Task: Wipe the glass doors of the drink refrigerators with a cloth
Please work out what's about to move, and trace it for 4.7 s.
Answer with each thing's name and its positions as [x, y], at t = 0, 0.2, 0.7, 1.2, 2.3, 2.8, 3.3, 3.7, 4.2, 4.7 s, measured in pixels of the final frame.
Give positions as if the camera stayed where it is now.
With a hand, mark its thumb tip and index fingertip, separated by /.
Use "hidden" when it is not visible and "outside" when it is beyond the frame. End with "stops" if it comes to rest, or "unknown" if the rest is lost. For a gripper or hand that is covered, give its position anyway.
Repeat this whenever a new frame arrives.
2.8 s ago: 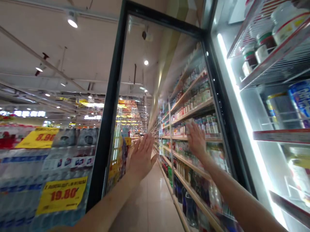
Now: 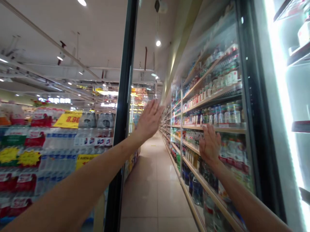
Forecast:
small whitish cloth: [157, 110] [174, 135] [162, 113] [180, 121] [178, 110] [170, 146] [175, 145] [178, 131] [184, 125] [222, 126]
left hand: [163, 123]/[167, 115] [168, 136]/[176, 132] [166, 129]/[171, 121] [180, 131]/[184, 124] [180, 122]/[185, 116] [163, 148]/[173, 144] [169, 152]/[178, 148] [179, 145]/[186, 136] [170, 147]/[167, 121] [173, 146]/[169, 124]

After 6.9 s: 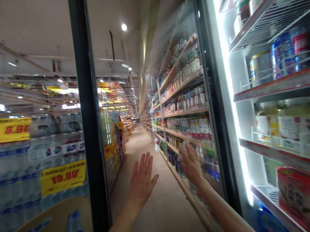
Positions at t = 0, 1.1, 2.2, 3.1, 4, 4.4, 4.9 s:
small whitish cloth: [184, 150] [175, 176] [133, 185] [201, 156] [198, 154] [197, 142] [190, 136]
left hand: [155, 171]/[153, 156] [151, 191]/[150, 176] [126, 190]/[117, 175] [160, 181]/[156, 165] [159, 178]/[156, 165] [159, 179]/[156, 165] [156, 161]/[152, 147]
right hand: [182, 160]/[179, 150] [182, 185]/[177, 175] [143, 187]/[131, 184] [194, 161]/[196, 150] [197, 161]/[199, 151] [198, 147]/[199, 137] [192, 142]/[190, 132]

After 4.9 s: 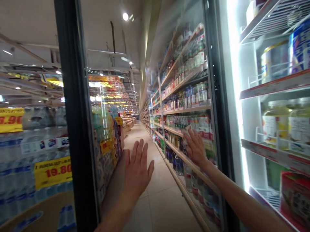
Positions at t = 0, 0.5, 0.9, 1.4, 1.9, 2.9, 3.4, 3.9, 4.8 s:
small whitish cloth: [189, 135] [193, 125] [182, 121] [179, 110] [183, 98] [103, 101] [136, 90] [165, 88] [186, 118]
left hand: [151, 161]/[147, 145] [151, 148]/[146, 132] [150, 148]/[146, 132] [146, 147]/[143, 130] [135, 131]/[128, 114] [98, 109]/[84, 84] [115, 111]/[103, 89] [138, 120]/[133, 104] [152, 137]/[149, 119]
right hand: [191, 141]/[190, 130] [191, 132]/[188, 122] [182, 129]/[178, 118] [175, 121]/[172, 109] [176, 106]/[176, 93] [106, 109]/[91, 98] [138, 107]/[128, 97] [163, 101]/[160, 89] [187, 124]/[183, 113]

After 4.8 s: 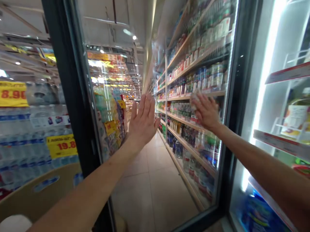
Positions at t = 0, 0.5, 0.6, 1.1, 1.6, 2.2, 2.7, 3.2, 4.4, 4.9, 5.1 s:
small whitish cloth: [196, 101] [196, 129] [177, 133] [200, 132] [174, 145] [188, 156] [188, 149] [179, 151] [197, 143] [185, 151] [210, 147]
left hand: [159, 118]/[156, 98] [163, 139]/[161, 121] [163, 140]/[161, 122] [162, 150]/[160, 132] [160, 160]/[158, 144] [160, 160]/[158, 145] [160, 165]/[159, 150] [159, 167]/[158, 152] [160, 168]/[158, 154] stops
right hand: [196, 109]/[193, 96] [188, 137]/[191, 126] [182, 138]/[183, 127] [187, 144]/[191, 132] [180, 152]/[178, 142] [182, 169]/[180, 160] [185, 157]/[186, 147] [177, 160]/[174, 151] [191, 152]/[193, 142] [187, 159]/[185, 149] [205, 152]/[210, 142]

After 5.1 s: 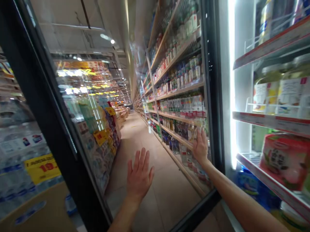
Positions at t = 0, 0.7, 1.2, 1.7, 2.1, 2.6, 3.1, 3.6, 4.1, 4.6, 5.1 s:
small whitish cloth: [198, 134] [179, 151] [142, 191] [135, 183] [141, 188] [153, 161] [182, 152] [195, 147] [181, 149] [186, 146] [179, 141]
left hand: [153, 165]/[149, 151] [151, 180]/[151, 167] [125, 202]/[122, 187] [122, 203]/[118, 188] [124, 204]/[119, 188] [137, 194]/[135, 179] [152, 185]/[153, 170] [159, 179]/[160, 164] [159, 178]/[160, 164] [160, 178]/[160, 165] [159, 182]/[161, 167]
right hand: [195, 141]/[197, 130] [179, 160]/[178, 149] [145, 195]/[134, 194] [140, 191]/[127, 190] [145, 194]/[133, 192] [161, 173]/[152, 167] [178, 162]/[174, 153] [190, 156]/[192, 146] [186, 154]/[183, 145] [186, 154]/[182, 145] [176, 152]/[177, 141]

